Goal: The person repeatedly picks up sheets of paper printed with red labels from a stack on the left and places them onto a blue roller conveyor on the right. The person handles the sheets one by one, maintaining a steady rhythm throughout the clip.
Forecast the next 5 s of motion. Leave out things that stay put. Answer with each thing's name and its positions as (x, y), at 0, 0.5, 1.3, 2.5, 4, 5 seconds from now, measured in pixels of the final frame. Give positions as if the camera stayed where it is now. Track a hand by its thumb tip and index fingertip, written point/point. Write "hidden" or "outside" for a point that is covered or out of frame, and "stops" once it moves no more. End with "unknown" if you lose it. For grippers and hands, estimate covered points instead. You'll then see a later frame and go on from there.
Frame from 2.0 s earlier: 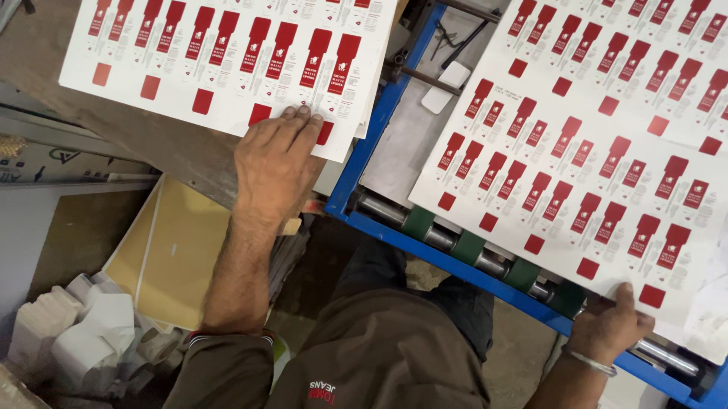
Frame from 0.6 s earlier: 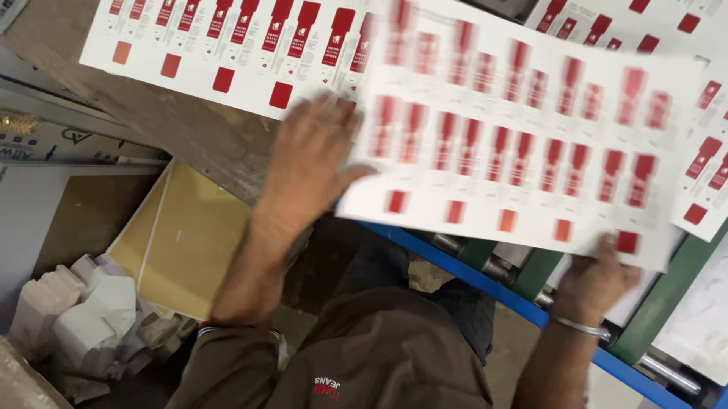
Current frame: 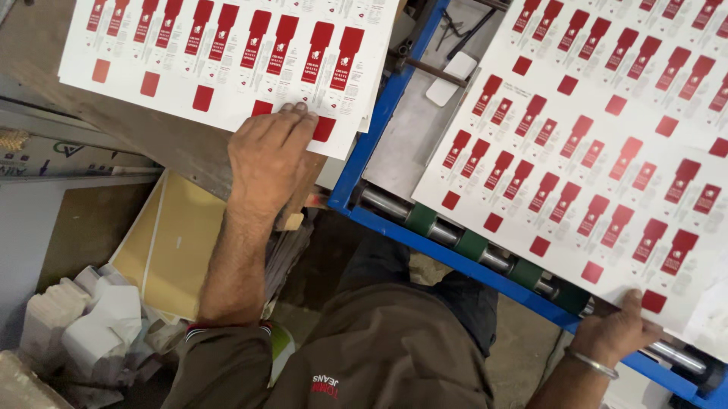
white sheet with red labels: (574, 195) (590, 162) (642, 130) (642, 130) hidden hidden
white sheet with red labels: (227, 34) (227, 34) (346, 94) (587, 171) (694, 22) (694, 22)
white sheet with red labels: hidden hidden (130, 28) (130, 28) (593, 171) (594, 141)
white sheet with red labels: hidden hidden hidden hidden (226, 17) (212, 12)
left hand: (304, 136)/(312, 116) (302, 135)/(309, 117) (422, 214)/(436, 181) (304, 142)/(315, 115) (317, 129)/(317, 95) (269, 119)/(269, 88)
right hand: (638, 292)/(651, 304) (657, 256)/(661, 238) (467, 238)/(462, 200) (640, 265)/(658, 250) (632, 264)/(646, 268) (627, 264)/(626, 256)

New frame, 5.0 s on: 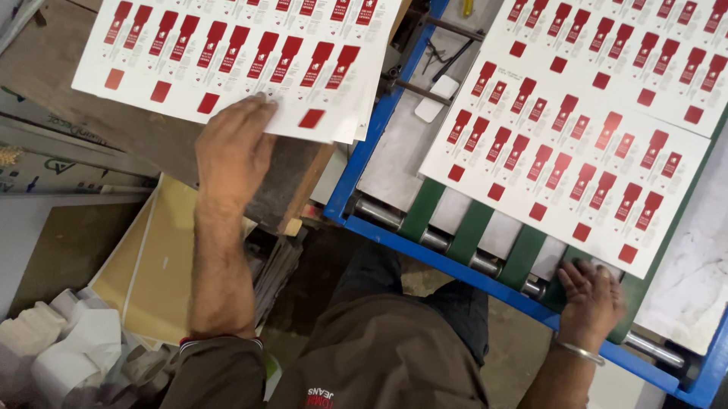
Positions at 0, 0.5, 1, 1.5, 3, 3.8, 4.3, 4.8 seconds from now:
white sheet with red labels: (569, 161) (582, 133) (588, 102) (588, 102) hidden hidden hidden hidden
white sheet with red labels: (237, 40) (235, 40) (300, 54) (565, 131) (603, 124) stops
white sheet with red labels: hidden hidden (121, 32) (121, 32) (399, 118) (560, 186) (573, 151) (573, 151)
white sheet with red labels: hidden hidden hidden hidden (177, 61) (177, 61) (177, 61) (205, 45)
left hand: (277, 134)/(279, 107) (289, 141)/(283, 110) (338, 166)/(344, 143) (331, 152)/(316, 110) (441, 235)/(437, 187) (319, 125)/(315, 111) (303, 129)/(310, 111) (254, 138)/(258, 111)
right hand: (607, 273)/(605, 267) (539, 178)/(566, 158) (481, 207)/(480, 179) (604, 225)/(628, 214) (497, 210)/(505, 187) (606, 270)/(618, 264) (619, 259)/(606, 250) (529, 248)/(519, 236)

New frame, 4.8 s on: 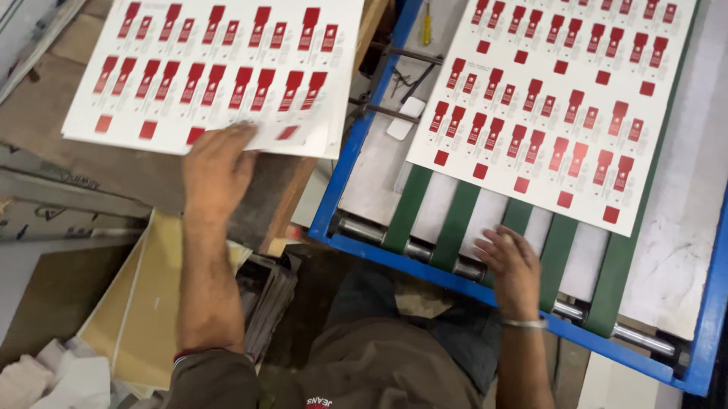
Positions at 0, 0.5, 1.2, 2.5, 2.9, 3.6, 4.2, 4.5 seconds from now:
white sheet with red labels: (214, 66) (371, 129) (534, 195) (540, 63) (540, 63) (540, 63) hidden hidden
white sheet with red labels: hidden (199, 67) (199, 67) (349, 116) (529, 169) (523, 172) (516, 61) (516, 61)
white sheet with red labels: hidden hidden hidden (223, 78) (223, 78) (223, 78) (336, 127) (444, 136)
left hand: (251, 153)/(254, 128) (405, 239)/(400, 198) (293, 154)/(301, 138) (408, 232)/(402, 190) (299, 156)/(299, 128) (293, 155)/(301, 139) (407, 229)/(416, 196) (354, 186)/(340, 142)
right hand: (507, 236)/(498, 228) (467, 204)/(469, 185) (588, 266)/(598, 258) (451, 203)/(452, 190) (601, 243)/(615, 246) (583, 243)/(581, 230) (440, 224)/(436, 201) (530, 214)/(548, 195)

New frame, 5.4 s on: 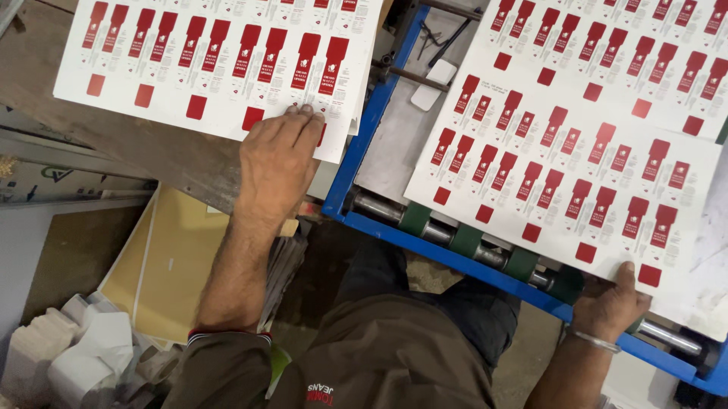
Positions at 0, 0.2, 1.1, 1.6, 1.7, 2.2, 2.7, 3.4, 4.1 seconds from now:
white sheet with red labels: (563, 184) (568, 169) (598, 110) (610, 80) (621, 70) (621, 70) (621, 70) hidden hidden
white sheet with red labels: (218, 45) (218, 45) (228, 48) (231, 50) (224, 46) (488, 100) (588, 152) (576, 105) (576, 105)
white sheet with red labels: hidden hidden hidden hidden (218, 35) (218, 35) (218, 35) (261, 61) (575, 138)
left hand: (311, 143)/(319, 116) (316, 146)/(317, 116) (309, 164)/(295, 115) (253, 153)/(254, 109) (267, 148)/(275, 107) (357, 183)/(339, 129) (298, 139)/(294, 109) (334, 158)/(335, 122) (315, 133)/(311, 98)
right hand: (626, 265)/(636, 250) (621, 254)/(618, 238) (616, 184)/(679, 174) (623, 141)/(663, 128) (548, 166)/(556, 146) (584, 188)/(600, 171) (650, 234)/(671, 222) (535, 210)/(526, 190) (664, 238)/(679, 230)

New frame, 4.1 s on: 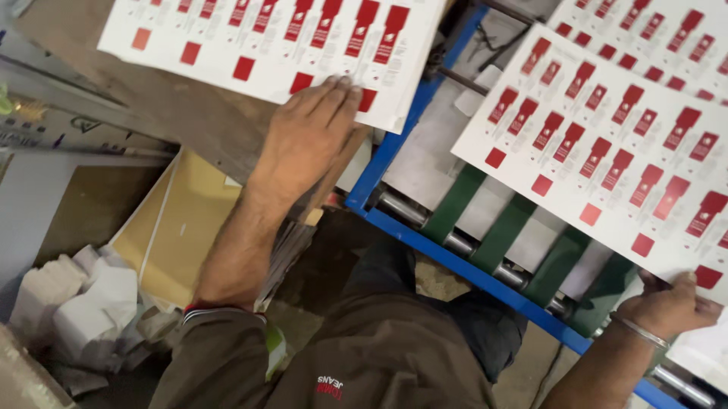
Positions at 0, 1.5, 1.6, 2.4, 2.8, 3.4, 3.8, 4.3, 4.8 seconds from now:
white sheet with red labels: (609, 159) (691, 133) (691, 133) (691, 133) (691, 133) hidden hidden hidden hidden
white sheet with red labels: (273, 28) (414, 108) (448, 105) (599, 201) (617, 175) (720, 59) stops
white sheet with red labels: hidden (196, 8) (196, 8) (196, 8) (196, 8) (362, 44) (509, 120) (602, 209) (607, 183)
left hand: (353, 124)/(354, 88) (467, 250)/(476, 202) (455, 240)/(458, 185) (340, 122)/(350, 103) (340, 136)/(353, 106) (387, 169)/(397, 148) (419, 197)/(418, 151) (353, 127)/(359, 102) (347, 140)/(358, 108)
right hand: (689, 272)/(705, 266) (496, 217)/(507, 183) (529, 212)/(558, 183) (644, 291)/(674, 278) (662, 274)/(648, 257) (528, 233)/(522, 206) (591, 224)/(623, 201) (665, 308)/(689, 300) (676, 280)/(681, 262)

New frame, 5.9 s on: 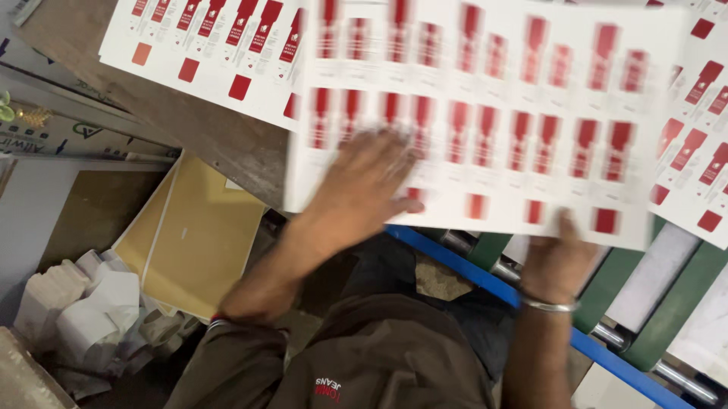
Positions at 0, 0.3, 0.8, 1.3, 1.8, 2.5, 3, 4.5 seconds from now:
white sheet with red labels: (483, 116) (615, 174) (599, 192) (636, 149) (636, 149) (636, 149) (636, 149) hidden
white sheet with red labels: (210, 34) (210, 34) (267, 43) (273, 40) (395, 108) (600, 202) (589, 189) (654, 80)
white sheet with red labels: hidden hidden hidden hidden (261, 22) (261, 22) (261, 22) (606, 195)
left hand: (416, 205)/(411, 153) (336, 138)/(339, 104) (337, 130)/(338, 101) (325, 139)/(338, 106) (463, 249)/(477, 194) (330, 115)/(337, 92) (325, 125)/(337, 104) (339, 109)/(352, 83)
right hand: (563, 215)/(588, 189) (668, 271)/(689, 275) (636, 283)/(666, 266) (624, 271)/(612, 258) (493, 214)/(504, 183) (660, 301)/(678, 309) (656, 279)/(667, 260) (644, 295)/(660, 298)

